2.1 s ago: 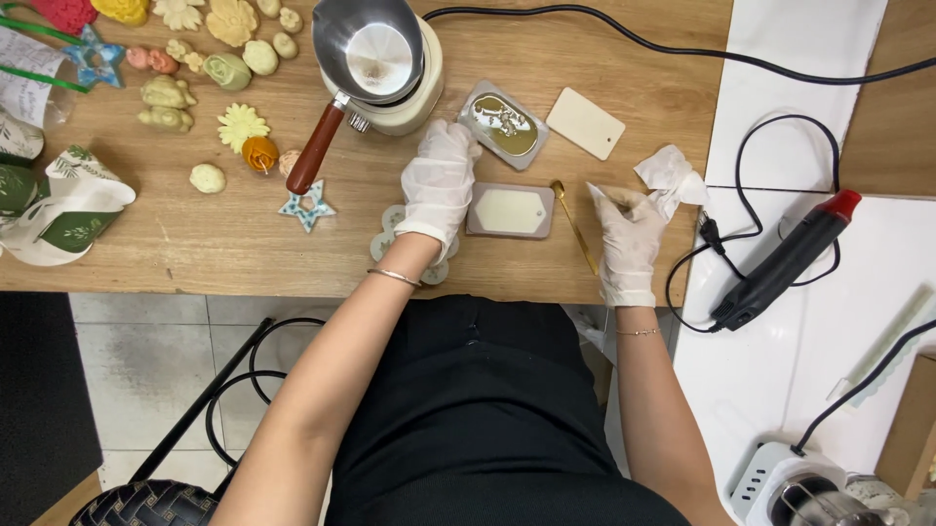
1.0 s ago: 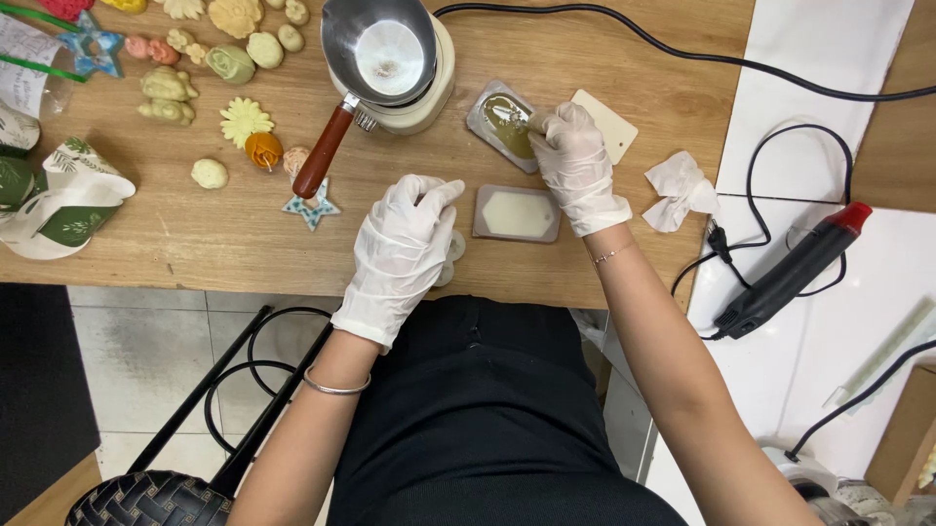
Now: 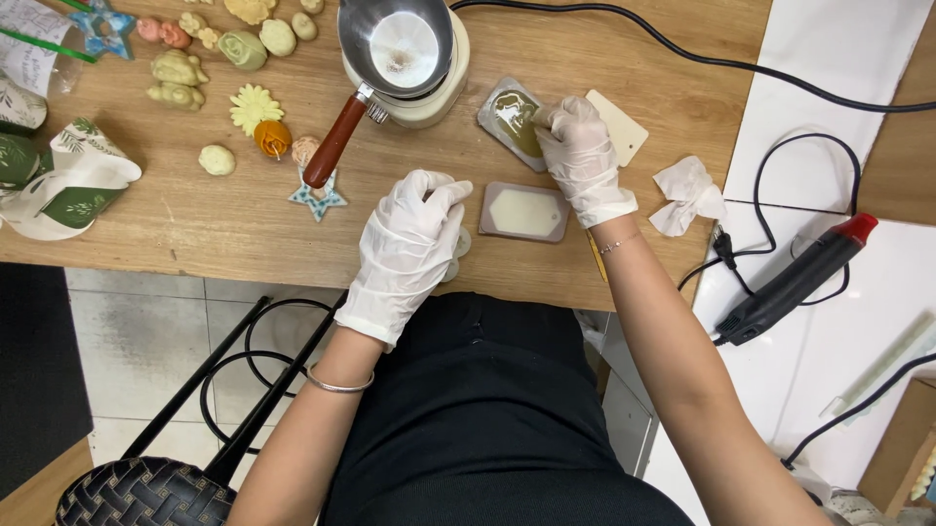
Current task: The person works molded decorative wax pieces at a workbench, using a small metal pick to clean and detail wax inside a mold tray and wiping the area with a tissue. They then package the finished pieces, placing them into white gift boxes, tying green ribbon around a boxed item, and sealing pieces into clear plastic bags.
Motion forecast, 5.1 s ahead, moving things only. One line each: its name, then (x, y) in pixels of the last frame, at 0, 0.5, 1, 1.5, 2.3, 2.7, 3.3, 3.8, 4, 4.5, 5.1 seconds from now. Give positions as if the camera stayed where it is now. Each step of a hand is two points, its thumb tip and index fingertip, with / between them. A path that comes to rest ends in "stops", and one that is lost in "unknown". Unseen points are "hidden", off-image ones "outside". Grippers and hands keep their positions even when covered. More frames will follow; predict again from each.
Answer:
small pointed scrap of tissue: (532, 121) (535, 119) (540, 114) (543, 123) (545, 125) (544, 120) (532, 113) (547, 122) (552, 141) (570, 146) (560, 167)
right hand: (540, 129)/(540, 125) (542, 127)/(539, 117) (549, 117)/(548, 112) (554, 130)/(552, 119) (551, 134)/(551, 124) (551, 132)/(552, 122) (538, 123)/(539, 110) (550, 133)/(552, 119) (555, 142)/(562, 137) (576, 150)/(579, 146) (569, 181)/(562, 168)

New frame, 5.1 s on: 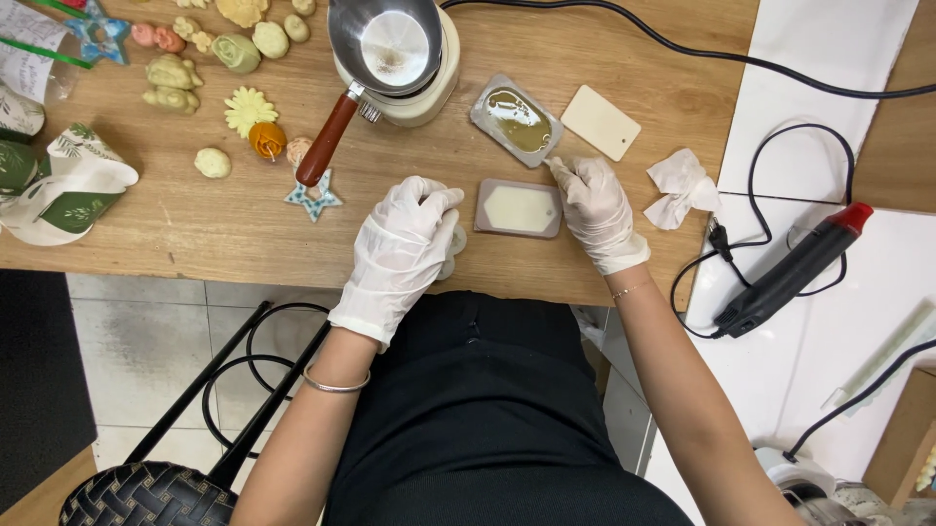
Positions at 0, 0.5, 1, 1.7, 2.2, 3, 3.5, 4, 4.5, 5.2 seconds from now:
crumpled white tissue: (682, 187) (682, 187) (693, 191) (666, 203) (661, 212) (635, 179) stops
small pointed scrap of tissue: (551, 164) (575, 200) (684, 214) (643, 220) (642, 230) (662, 211) stops
left hand: (452, 216)/(459, 199) (557, 234)/(553, 207) (677, 227)/(708, 188) (707, 227)/(709, 225) (686, 216)/(684, 227) (633, 256)/(631, 202) (447, 305)/(443, 283) (410, 287)/(409, 265) (384, 250)/(392, 227) (486, 342)/(498, 328)
right hand: (561, 177)/(553, 164) (610, 217)/(604, 203) (745, 237)/(748, 236) (705, 242)/(715, 243) (695, 256)/(704, 257) (697, 232)/(707, 220) (545, 161)/(552, 144) (562, 165)/(586, 158) (652, 268)/(635, 274) (729, 496)/(719, 480)

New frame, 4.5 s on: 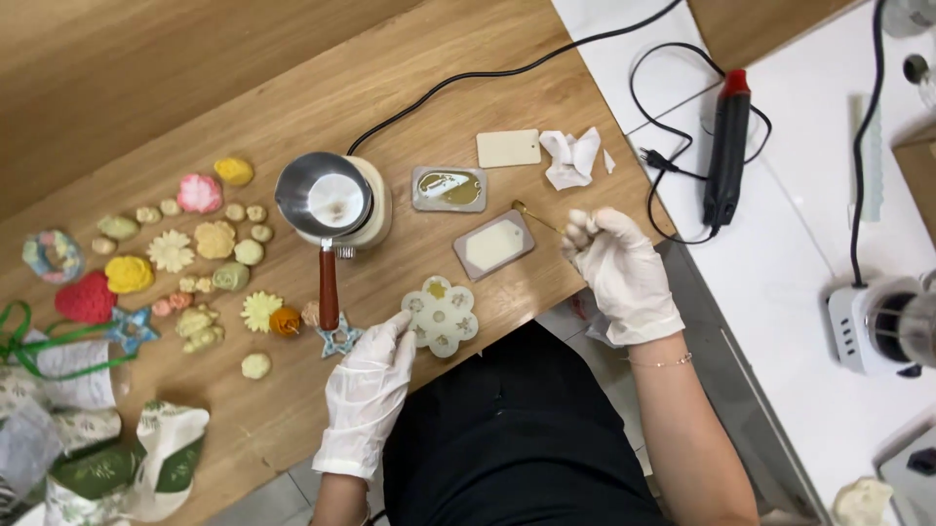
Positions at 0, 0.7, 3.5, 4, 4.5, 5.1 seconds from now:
ribbed glass jar: hidden hidden hidden (772, 207) (705, 177) (688, 176)
left hand: (410, 336)/(406, 316) (536, 356)/(539, 340) (808, 303)/(790, 280) (634, 331)/(616, 311) (646, 355)/(609, 339) (648, 378)/(607, 365)
right hand: (606, 216)/(598, 228) (824, 347)/(805, 339) unknown

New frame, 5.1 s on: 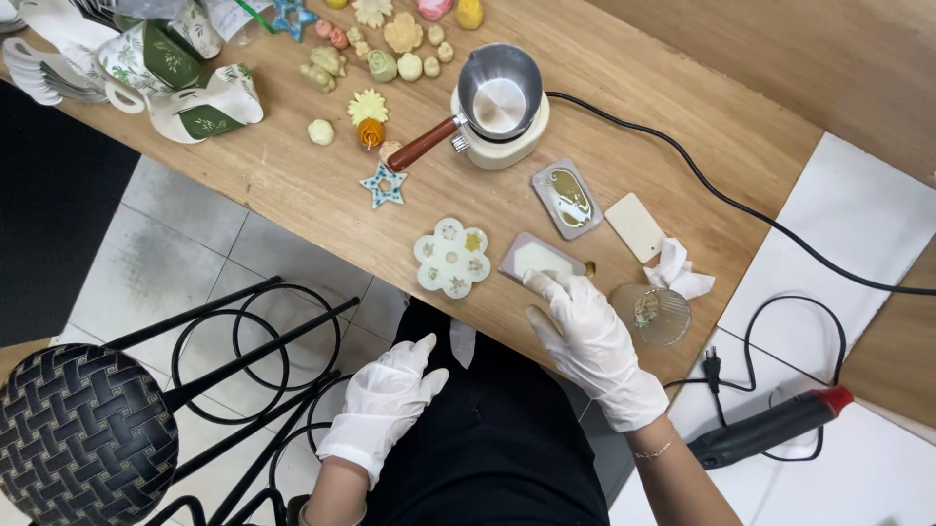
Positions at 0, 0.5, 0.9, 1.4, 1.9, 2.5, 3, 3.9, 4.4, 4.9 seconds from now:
green and white leaf-print box blank: (205, 105) (205, 105) (205, 105) (205, 105) (210, 97) (249, 142) outside outside outside outside
green and white leaf-print box blank: (154, 58) (154, 58) (154, 58) (154, 58) (154, 58) (162, 80) outside outside outside hidden
left hand: (440, 373)/(430, 336) (340, 277)/(334, 243) (230, 228)/(227, 192) (208, 199)/(197, 142) (130, 38)/outside (160, 94)/(191, 67) outside outside outside outside
right hand: (531, 315)/(530, 278) (433, 244)/(440, 221) (314, 206)/(328, 198) (307, 215)/(325, 187) (215, 156)/(206, 96) (240, 177)/(247, 156) (88, 70)/(107, 52) outside outside (142, 36)/(160, 7)

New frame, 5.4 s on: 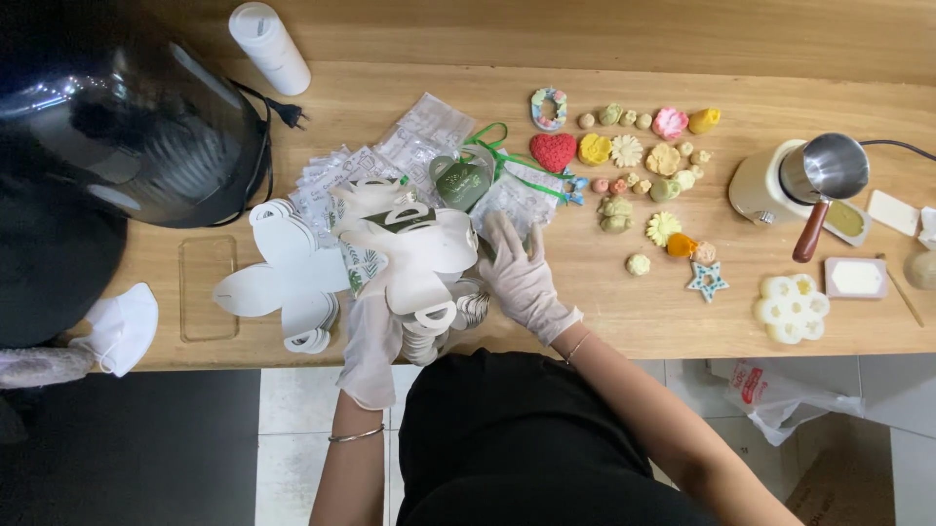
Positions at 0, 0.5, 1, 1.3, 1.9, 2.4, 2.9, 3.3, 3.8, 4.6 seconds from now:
green and white leaf-print box blank: (494, 245) (539, 227) (560, 232) (553, 221) (521, 229) (496, 256) (323, 239) (355, 254) hidden hidden
green and white leaf-print box blank: (462, 181) (462, 181) (462, 181) (462, 181) (462, 181) (462, 181) (462, 181) (468, 184) (491, 223) (455, 264)
clear plastic bag with paper insert: (526, 194) (534, 175) (536, 172) (551, 156) stops
clear plastic bag with paper insert: (500, 213) hidden hidden hidden hidden hidden (520, 235) stops
left hand: (385, 264)/(404, 255) (403, 273)/(403, 253) (413, 273)/(411, 247) (405, 271)/(405, 251) (470, 271)/(486, 250) (469, 306)/(464, 277) (320, 262)/(325, 247) (340, 263)/(339, 253) (437, 250)/(451, 233) (439, 320)/(432, 277)
right hand: (485, 274)/(483, 251) (555, 254)/(566, 232) (557, 255)/(593, 233) (557, 252)/(577, 231) (497, 295)/(505, 289) (463, 355)/(451, 317) (502, 172)/(510, 174) (475, 214)/(494, 194) (513, 286)/(507, 266) (537, 293)/(534, 271)

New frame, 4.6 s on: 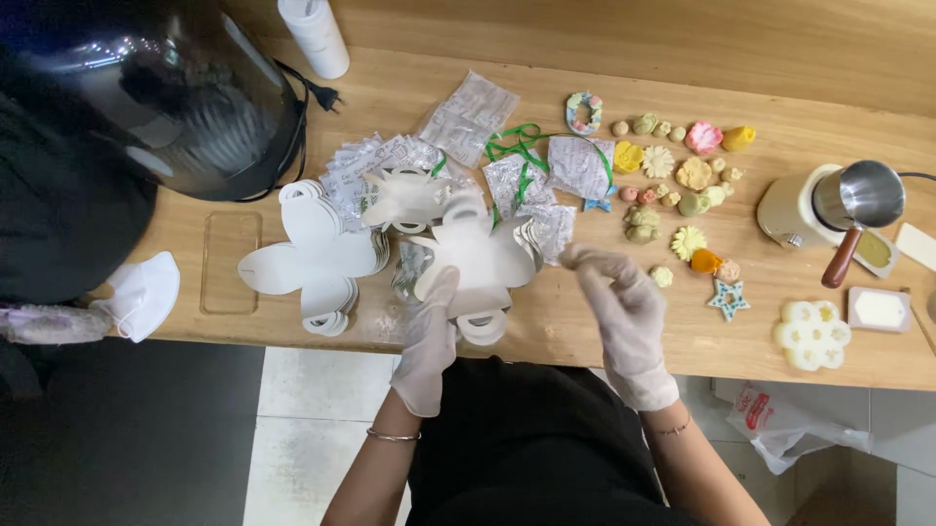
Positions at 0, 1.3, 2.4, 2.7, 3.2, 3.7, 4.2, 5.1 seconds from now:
green and white leaf-print box blank: (405, 199) (463, 273) (446, 286) (446, 277) (463, 310) hidden hidden hidden
green gift box tied with ribbon: hidden hidden hidden hidden outside outside outside (629, 271)
left hand: (453, 314)/(451, 271) (453, 312)/(451, 265) (448, 331)/(427, 287) (446, 345)/(408, 283) (440, 315)/(440, 261) outside outside (641, 288)/(639, 191)
right hand: (557, 292)/(555, 271) (466, 342)/(451, 305) (436, 338)/(430, 327) (417, 331)/(423, 312) (554, 291)/(542, 282) unknown

